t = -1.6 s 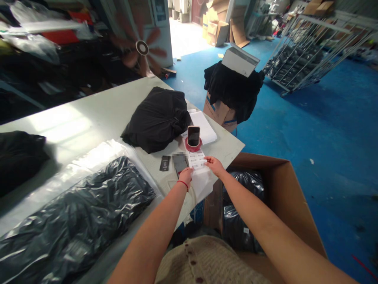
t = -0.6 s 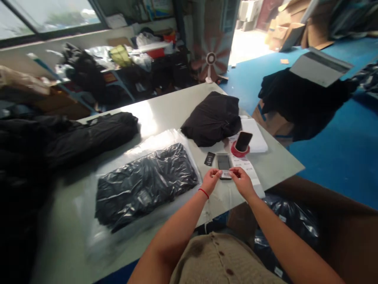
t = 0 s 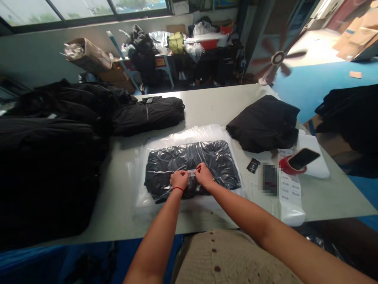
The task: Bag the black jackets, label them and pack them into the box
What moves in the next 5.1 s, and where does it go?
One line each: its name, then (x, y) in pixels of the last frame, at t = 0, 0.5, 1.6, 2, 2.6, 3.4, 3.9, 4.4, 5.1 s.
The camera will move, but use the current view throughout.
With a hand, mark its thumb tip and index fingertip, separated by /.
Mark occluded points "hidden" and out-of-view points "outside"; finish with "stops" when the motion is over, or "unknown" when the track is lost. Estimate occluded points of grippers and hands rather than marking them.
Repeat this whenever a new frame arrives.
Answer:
black jacket sealed in clear bag: (190, 167) (190, 167) (185, 167) (185, 172) (268, 222) outside outside hidden hidden
small white label sticker: (191, 172) (193, 170) (193, 171) (192, 173) (259, 220) hidden hidden hidden hidden
left hand: (188, 173)/(187, 175) (189, 171)/(189, 173) (161, 167)/(152, 166) (160, 162)/(157, 168) (250, 189)/(240, 191) (277, 226)/(271, 215) (224, 212)/(222, 205) (219, 239)/(222, 236) (121, 275)/(129, 270)
right hand: (197, 171)/(197, 169) (198, 170)/(198, 168) (220, 161)/(223, 159) (222, 168)/(223, 169) (302, 252)/(297, 249) outside (253, 203)/(262, 193) (214, 258)/(210, 256) (153, 274)/(153, 274)

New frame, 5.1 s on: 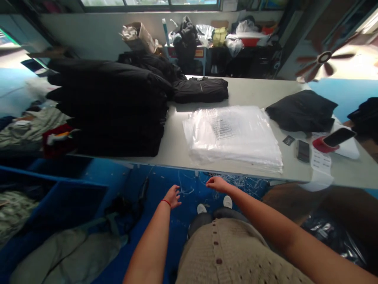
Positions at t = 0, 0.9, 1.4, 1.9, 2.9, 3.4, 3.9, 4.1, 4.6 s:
folded black jacket with hang tag: (201, 87) (201, 87) (201, 87) (197, 88) (198, 113) (198, 113) (201, 118) (203, 118) (223, 123)
left hand: (180, 186)/(181, 188) (182, 136)/(185, 136) (185, 105)/(186, 106) (178, 96)/(178, 98) (174, 120)/(175, 120) (175, 120)/(175, 121) (181, 119)/(180, 120) (184, 111)/(182, 110) (221, 92)/(220, 93)
right hand: (207, 187)/(206, 187) (210, 141)/(209, 142) (217, 105)/(217, 106) (220, 90)/(221, 94) (225, 111)/(231, 111) (215, 100)/(216, 101) (220, 104)/(220, 104) (220, 104)/(222, 105) (228, 129)/(226, 132)

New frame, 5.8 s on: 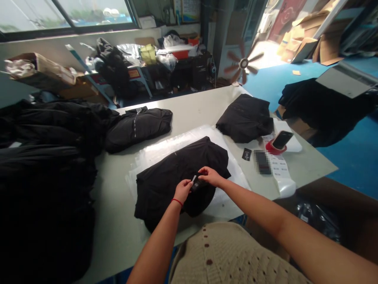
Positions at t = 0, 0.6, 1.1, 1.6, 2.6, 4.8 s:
folded black jacket with hang tag: (180, 175) (182, 176) (182, 177) (181, 175) (182, 175) (189, 174)
left hand: (194, 181)/(192, 183) (190, 184)/(186, 182) (188, 195)/(190, 183) (184, 178)/(185, 181) (182, 175)/(182, 179) (194, 175)/(191, 163)
right hand: (199, 179)/(198, 174) (196, 176)/(193, 173) (193, 185)/(193, 176) (189, 166)/(190, 163) (184, 162)/(185, 159) (183, 163)/(188, 156)

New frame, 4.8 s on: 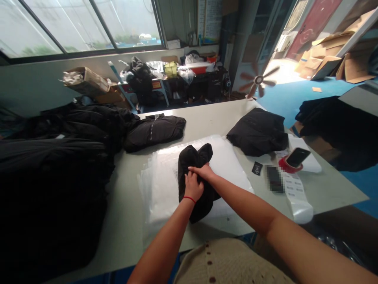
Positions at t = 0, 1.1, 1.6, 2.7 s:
folded black jacket with hang tag: (197, 180) (239, 185) (244, 196) (250, 196)
clear plastic bag with printed text: (171, 181) (171, 181) (189, 180) (191, 178)
left hand: (201, 181)/(200, 170) (195, 201)/(195, 201) (204, 214)/(204, 208) (201, 196)/(201, 198)
right hand: (192, 169)/(198, 163) (244, 174)/(249, 166) (252, 189)/(258, 181) (256, 191)/(264, 183)

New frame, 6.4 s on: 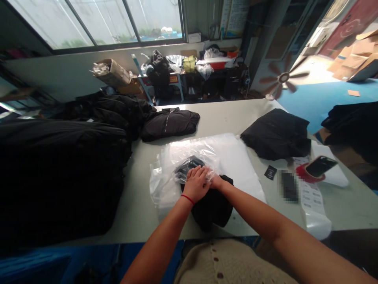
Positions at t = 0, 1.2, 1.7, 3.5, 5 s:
folded black jacket with hang tag: (206, 192) (198, 189) (195, 192) (194, 173) (184, 168)
clear plastic bag with printed text: (190, 164) (191, 178) (189, 175) (193, 158) (186, 160)
left hand: (211, 182)/(211, 170) (187, 212)/(185, 196) (173, 210)/(171, 198) unknown
right hand: (199, 180)/(197, 177) (189, 208)/(183, 195) (228, 176)/(231, 175) (235, 169)/(232, 167) (204, 159)/(201, 159)

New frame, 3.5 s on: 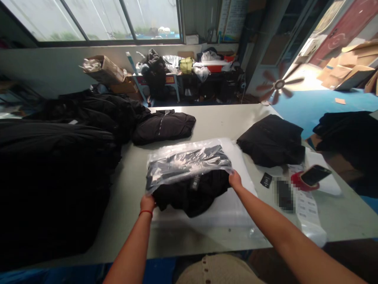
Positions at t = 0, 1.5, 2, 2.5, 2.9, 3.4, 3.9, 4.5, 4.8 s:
folded black jacket with hang tag: (189, 180) (178, 180) (180, 175) (189, 184) (200, 180) (198, 179) (201, 182) (197, 179) (196, 179)
clear plastic bag with printed text: (188, 164) (180, 171) (179, 162) (189, 179) (200, 178) (198, 178) (201, 183) (197, 182) (196, 182)
right hand: (231, 177)/(228, 175) (199, 170)/(197, 169) (214, 182)/(205, 190) unknown

